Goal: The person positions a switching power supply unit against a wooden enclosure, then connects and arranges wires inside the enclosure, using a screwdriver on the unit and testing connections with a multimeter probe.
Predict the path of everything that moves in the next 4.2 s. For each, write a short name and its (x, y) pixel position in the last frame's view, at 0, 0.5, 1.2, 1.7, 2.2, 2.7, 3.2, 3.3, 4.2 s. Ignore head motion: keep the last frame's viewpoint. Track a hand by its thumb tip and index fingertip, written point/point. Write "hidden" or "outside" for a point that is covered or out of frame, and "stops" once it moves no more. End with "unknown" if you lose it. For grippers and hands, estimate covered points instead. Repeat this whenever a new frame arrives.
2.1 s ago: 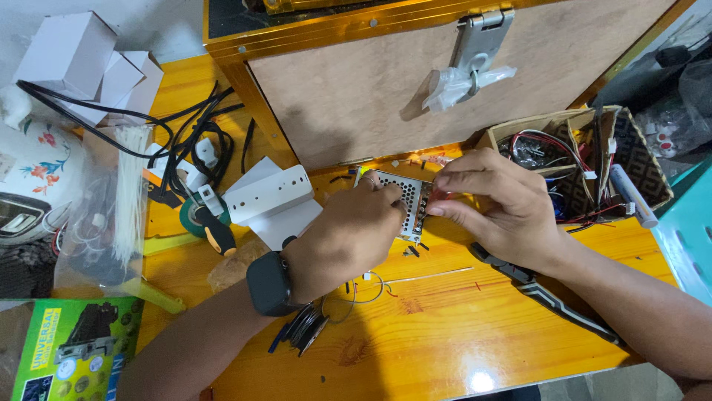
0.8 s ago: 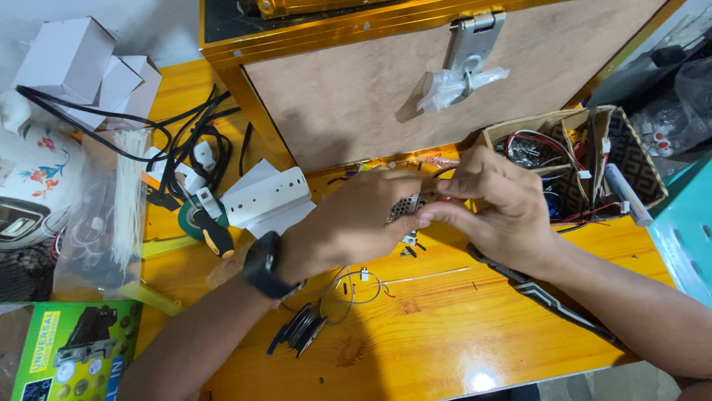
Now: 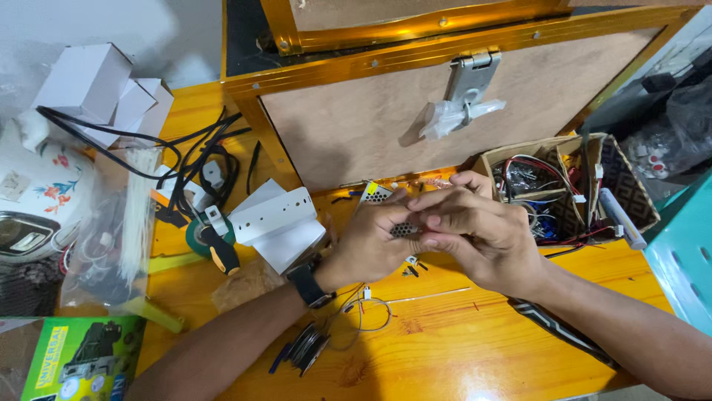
perforated metal power supply: (394, 214) (379, 207) (404, 224) (406, 229) (404, 236) (401, 228) (401, 233) (401, 229) (405, 222)
small red screwdriver: hidden hidden hidden hidden hidden hidden hidden (425, 198) (437, 164)
left hand: (434, 245)/(436, 226) (438, 236)/(444, 207) (425, 254)/(419, 191) (421, 259)/(419, 209) (423, 260)/(426, 210) (420, 255)/(424, 212) (422, 251)/(424, 208) (421, 254)/(421, 209) (429, 248)/(429, 183)
right hand: (426, 244)/(436, 228) (427, 248)/(430, 242) (436, 175)/(437, 210) (416, 191)/(424, 214) (421, 210)/(427, 228) (423, 182)/(436, 223) (424, 191)/(430, 210) (433, 191)/(423, 199) (447, 184)/(438, 170)

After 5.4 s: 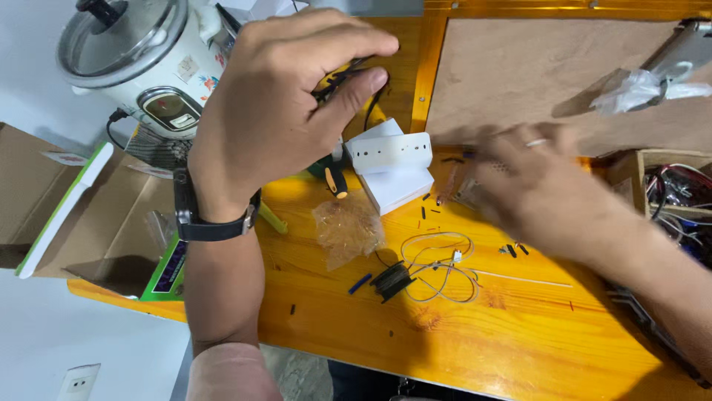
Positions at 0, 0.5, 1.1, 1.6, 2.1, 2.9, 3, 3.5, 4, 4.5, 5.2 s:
perforated metal power supply: (489, 180) (489, 180) (489, 180) (489, 180) (489, 180) (489, 180) (489, 180) (489, 180) (586, 206) stops
black and orange screwdriver: (334, 178) (328, 181) (417, 137) (627, 91) (703, 81) outside outside (662, 139) (625, 167) (620, 172) (622, 176)
left hand: (374, 78)/(382, 56) (361, 78)/(366, 51) (421, 84)/(435, 61) (570, 142)/(571, 129) (601, 172)/(585, 165) (583, 99)/(559, 98) (577, 104)/(558, 104) (606, 181)/(584, 159) (592, 203)/(575, 174) (587, 208)/(578, 177) (580, 211)/(575, 192)
right hand: (485, 205)/(477, 177) (346, 203)/(314, 183) (432, 172)/(424, 126) (692, 65)/(667, 50) outside outside outside (664, 160)/(676, 104) (632, 182)/(629, 136) (623, 186)/(620, 138) (617, 193)/(629, 144)

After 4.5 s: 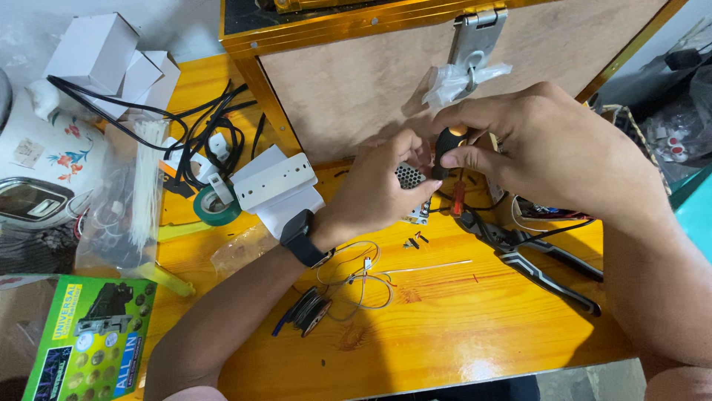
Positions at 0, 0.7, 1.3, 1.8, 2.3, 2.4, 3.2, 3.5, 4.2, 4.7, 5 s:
perforated metal power supply: (407, 187) (410, 188) (413, 190) (417, 194) (410, 191) (410, 191) (427, 185) (425, 187) (420, 186) (413, 188) (411, 187)
black and orange screwdriver: (446, 149) (447, 152) (448, 155) (440, 165) (437, 167) (439, 169) (461, 159) (454, 161) (438, 165) stops
left hand: (441, 184)/(426, 160) (438, 188)/(430, 173) (438, 190)/(419, 178) (442, 175)/(448, 168) (451, 183)/(457, 156) (451, 185)/(458, 160) (453, 191)/(452, 162) (442, 190)/(444, 169) (456, 202)/(439, 159) (446, 186)/(439, 162) (446, 190)/(439, 172)
right hand: (446, 161)/(433, 122) (443, 169)/(438, 126) (441, 173)/(426, 128) (445, 168)/(459, 140) (426, 185)/(443, 163) (432, 188)/(444, 168) (460, 173)/(460, 153) (467, 166)/(460, 132) (447, 176)/(448, 142) (455, 166)/(441, 137) (454, 171)/(444, 144)

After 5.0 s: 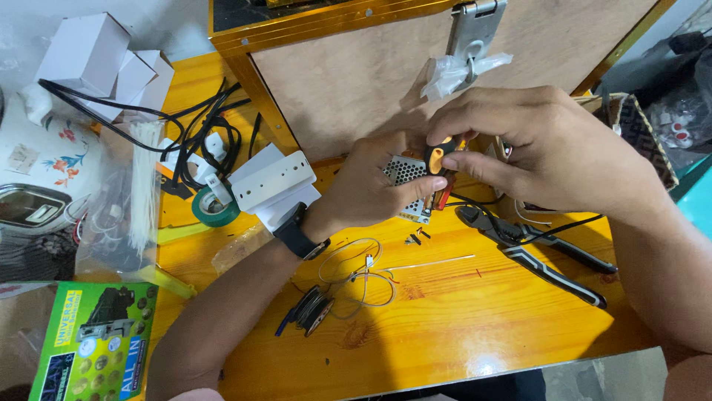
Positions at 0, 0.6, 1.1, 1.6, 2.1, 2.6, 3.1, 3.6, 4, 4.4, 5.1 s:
perforated metal power supply: (405, 185) (407, 186) (407, 186) (407, 187) (408, 187) (406, 192) (413, 200) (408, 193) stops
black and orange screwdriver: (438, 157) (444, 155) (447, 155) (449, 156) (449, 159) (445, 165) (442, 170) (439, 155) (441, 159) (440, 161) (445, 176)
left hand: (443, 186)/(436, 168) (439, 187)/(436, 176) (441, 185)/(444, 171) (442, 188)/(444, 172) (443, 191)/(445, 173) (439, 200)/(448, 176) (450, 209)/(436, 182) (448, 199)/(440, 169) (441, 202)/(437, 187) (438, 202)/(434, 188) (440, 215)/(425, 193)
right hand: (451, 166)/(439, 138) (446, 176)/(438, 136) (449, 178)/(444, 134) (451, 178)/(450, 139) (451, 182)/(446, 142) (426, 186)/(431, 160) (448, 177)/(433, 156) (442, 168)/(444, 128) (443, 172)/(445, 132) (442, 177)/(445, 135) (449, 202)/(438, 172)

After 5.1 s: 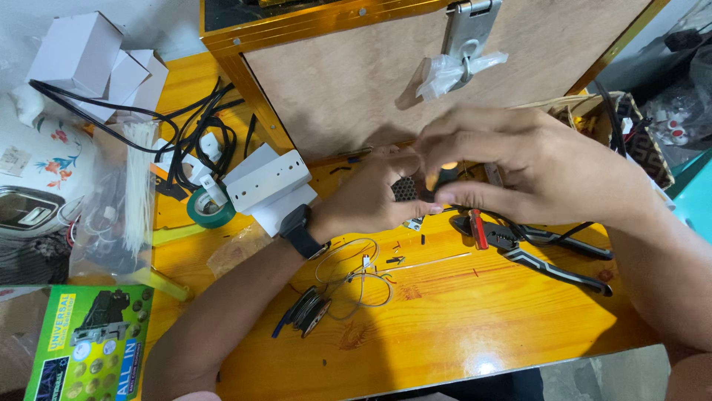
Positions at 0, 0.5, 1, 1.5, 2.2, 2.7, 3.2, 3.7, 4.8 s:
perforated metal power supply: (403, 193) (398, 195) (399, 191) (402, 188) (403, 189) (409, 192) (408, 195) (415, 184) (438, 180)
black and orange screwdriver: (441, 176) (432, 196) (428, 173) (428, 174) (434, 169) (446, 151) (498, 103) (520, 106) (523, 113)
left hand: (437, 215)/(422, 193) (431, 218)/(430, 196) (439, 210)/(450, 160) (447, 215)/(440, 164) (434, 211)/(436, 168) (438, 190)/(435, 173) (424, 238)/(443, 162) (429, 209)/(422, 153) (432, 150)/(449, 131)
right hand: (445, 202)/(433, 172) (458, 199)/(437, 188) (443, 183)/(416, 153) (429, 192)/(425, 155) (437, 187)/(433, 145) (450, 163)/(454, 131) (514, 104)/(521, 72) (546, 105)/(553, 87) (545, 128)/(544, 94)

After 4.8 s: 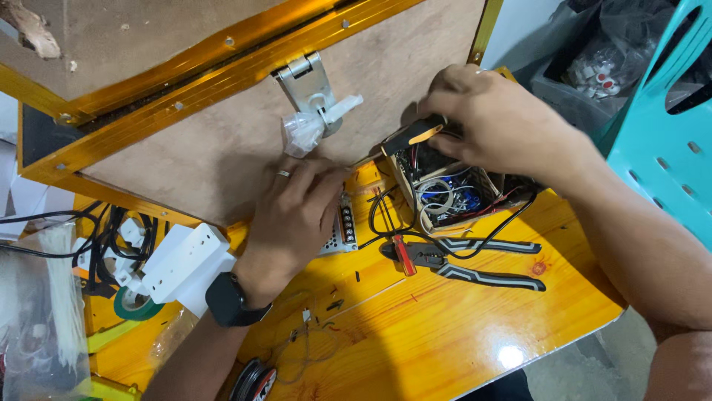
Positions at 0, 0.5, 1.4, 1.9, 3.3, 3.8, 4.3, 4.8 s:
black and orange screwdriver: (414, 135) (474, 71) (463, 76) (481, 62) (476, 83) (510, 50) (426, 163) (518, 159)
left hand: (337, 192)/(347, 170) (339, 196)/(341, 176) (367, 187)/(389, 161) (369, 188)/(388, 165) (370, 190)/(392, 168) (383, 180)/(387, 159) (401, 194)/(389, 136) (389, 193)/(387, 143)
right hand: (438, 143)/(426, 114) (477, 79)/(473, 42) (472, 84)/(461, 57) (489, 67)/(477, 38) (484, 84)/(475, 53) (523, 43)/(520, 14) (429, 183)/(419, 147) (511, 179)/(499, 148)

